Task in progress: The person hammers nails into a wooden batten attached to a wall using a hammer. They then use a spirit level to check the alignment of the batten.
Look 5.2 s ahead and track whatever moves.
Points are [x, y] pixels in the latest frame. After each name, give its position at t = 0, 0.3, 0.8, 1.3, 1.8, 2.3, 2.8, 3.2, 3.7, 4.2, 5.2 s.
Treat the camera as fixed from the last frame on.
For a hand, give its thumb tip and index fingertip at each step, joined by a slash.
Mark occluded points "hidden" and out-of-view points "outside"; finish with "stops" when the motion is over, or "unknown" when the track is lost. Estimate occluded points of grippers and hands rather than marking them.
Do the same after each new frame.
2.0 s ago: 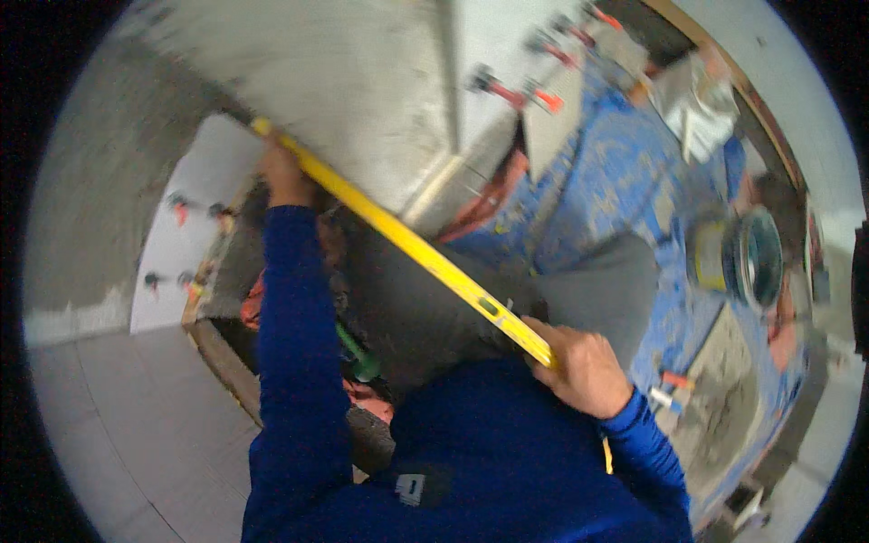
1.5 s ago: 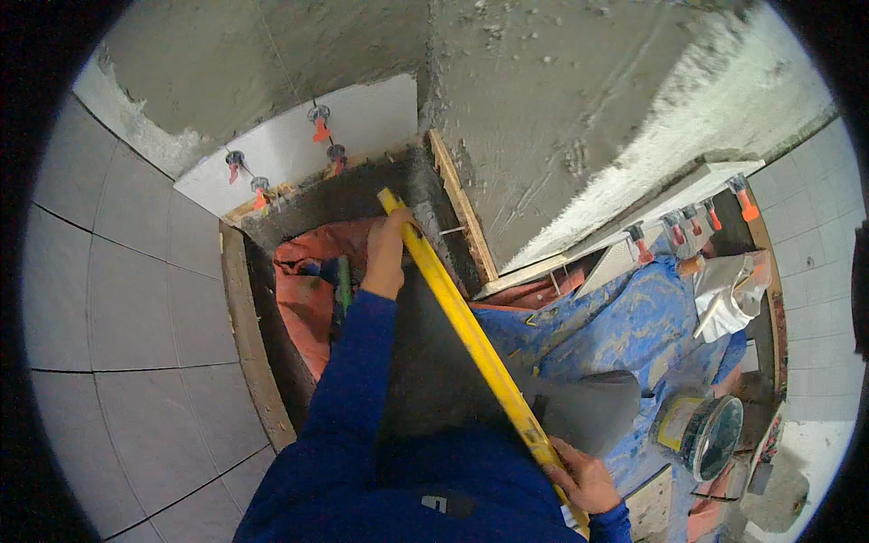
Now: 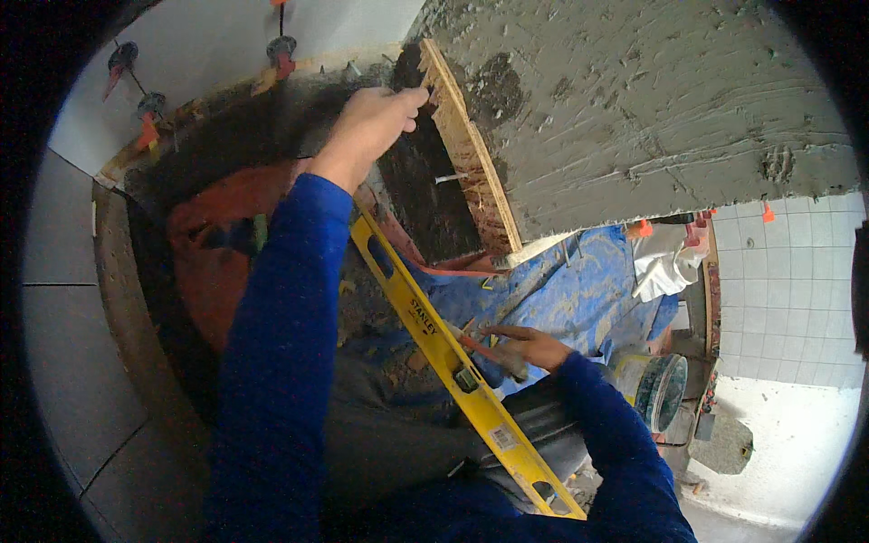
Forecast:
claw hammer with orange handle: [485, 352] [493, 322] [498, 328] [546, 322] [538, 260] [590, 298] [580, 334] [570, 358] [564, 365] [633, 391] [603, 297]
short reddish wooden batten: [470, 149] [470, 145] [475, 146] [470, 139] [473, 150] [473, 150] [458, 150] [448, 153] [427, 169] [597, 115] hidden
left hand: [428, 92]/[414, 112] [453, 109]/[428, 134] [440, 87]/[421, 120] [459, 99]/[437, 129] [459, 99]/[444, 121] [462, 102]/[446, 135] [445, 110]/[437, 130] [433, 107]/[427, 122] [421, 118]/[428, 129] [456, 8]/[483, 23] [724, 104]/[665, 65]
right hand: [496, 347]/[487, 339] [491, 365]/[486, 323] [466, 357]/[479, 299] [520, 367]/[534, 311] [515, 292]/[567, 202] [556, 334]/[605, 264] [553, 369]/[594, 308] [549, 390]/[577, 337] [541, 399]/[568, 348] [591, 401]/[600, 383] [570, 304]/[588, 284]

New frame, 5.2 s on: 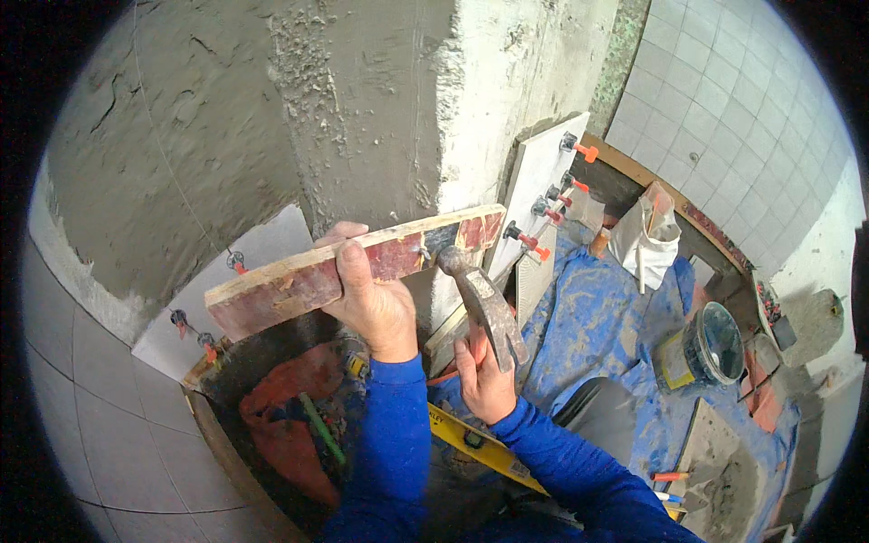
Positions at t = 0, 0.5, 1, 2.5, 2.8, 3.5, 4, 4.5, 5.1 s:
claw hammer with orange handle: [481, 333] [525, 417] [477, 324] [484, 322] [468, 319] [536, 319] [597, 343] [570, 343] [560, 343]
short reddish wooden batten: [357, 263] [363, 267] [360, 268] [375, 273] [375, 273] [333, 279] [363, 302] [369, 305] [382, 297]
left hand: [342, 244]/[340, 238] [386, 252]/[356, 232] [388, 251]/[356, 232] [412, 245]/[378, 234] [406, 247]/[382, 236] [349, 255]/[316, 233] [371, 288]/[375, 300] [367, 281]/[367, 295] [367, 270]/[378, 294]
right hand: [459, 350]/[461, 332] [457, 368]/[458, 363] [464, 339]/[467, 331] [467, 338]/[457, 354] [450, 336]/[444, 341] [509, 337]/[504, 331] [605, 326]/[597, 344] [575, 328]/[570, 344] [564, 331]/[562, 346]

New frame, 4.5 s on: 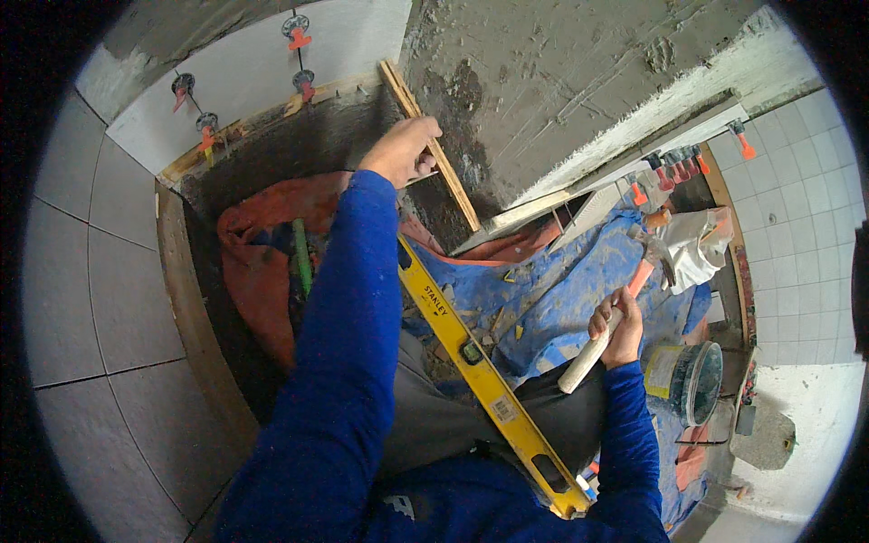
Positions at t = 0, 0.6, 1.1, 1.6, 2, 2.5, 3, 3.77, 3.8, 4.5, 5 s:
yellow spirit level: [468, 354] [468, 354] [468, 354] [468, 354] [468, 354] [468, 354] [468, 354] [637, 460] [640, 467] [575, 369] [572, 347]
claw hammer with orange handle: [625, 301] [618, 295] [617, 295] [610, 288] [614, 288] [560, 317] [491, 321] [493, 331] [493, 331] [495, 340] [495, 340]
short reddish wooden batten: [432, 145] [448, 145] [454, 146] [457, 143] [458, 142] [458, 144] [456, 147] [456, 152] [457, 151] [452, 151] [459, 156]
left hand: [443, 118]/[434, 134] [449, 107]/[441, 139] [459, 108]/[445, 136] [459, 111]/[446, 131] [449, 113]/[445, 133] [451, 116]/[439, 136] [446, 118]/[436, 141] [440, 134]/[436, 148] [440, 134]/[437, 146] [439, 133]/[435, 136] [440, 127]/[432, 132]
right hand: [629, 288]/[615, 300] [620, 284]/[609, 297] [618, 283]/[608, 299] [609, 279]/[602, 295] [612, 283]/[606, 296] [551, 323]/[554, 327] [516, 350]/[513, 335] [649, 490]/[670, 468] [645, 494]/[667, 473] [579, 420]/[603, 409] [572, 393]/[596, 369]

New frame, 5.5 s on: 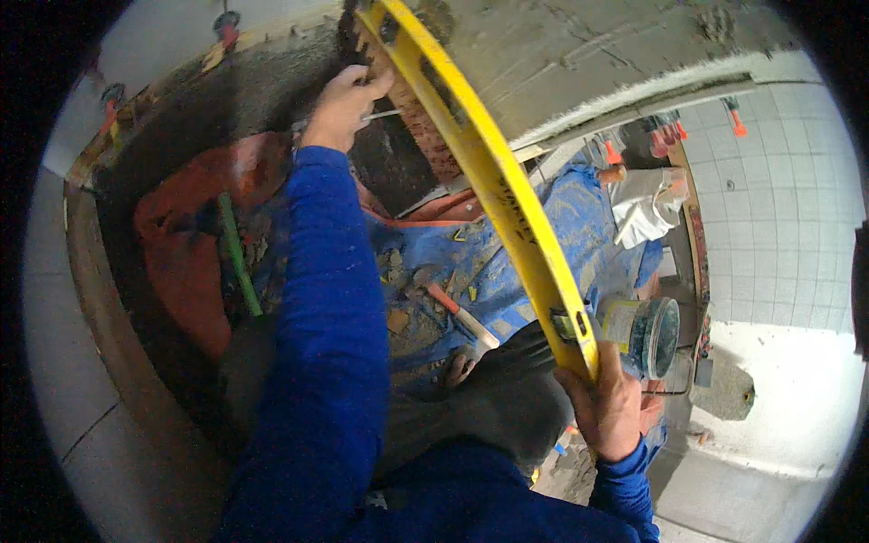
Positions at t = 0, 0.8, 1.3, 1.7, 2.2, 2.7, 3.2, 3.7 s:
yellow spirit level: [569, 323] [553, 319] [570, 334] [565, 336] [596, 345] [575, 354] [562, 329] [574, 376]
left hand: [391, 76]/[370, 75] [399, 73]/[386, 78] [399, 73]/[386, 79] [400, 74]/[384, 77] [397, 73]/[388, 85] [398, 76]/[386, 80] [397, 76]/[368, 71] [398, 79]/[369, 68]
right hand: [563, 373]/[589, 351] [554, 359]/[578, 352] [570, 374]/[591, 362] [572, 374]/[592, 366] [588, 377]/[609, 372] [569, 387]/[592, 385] [561, 370]/[586, 361] [567, 404]/[590, 387]

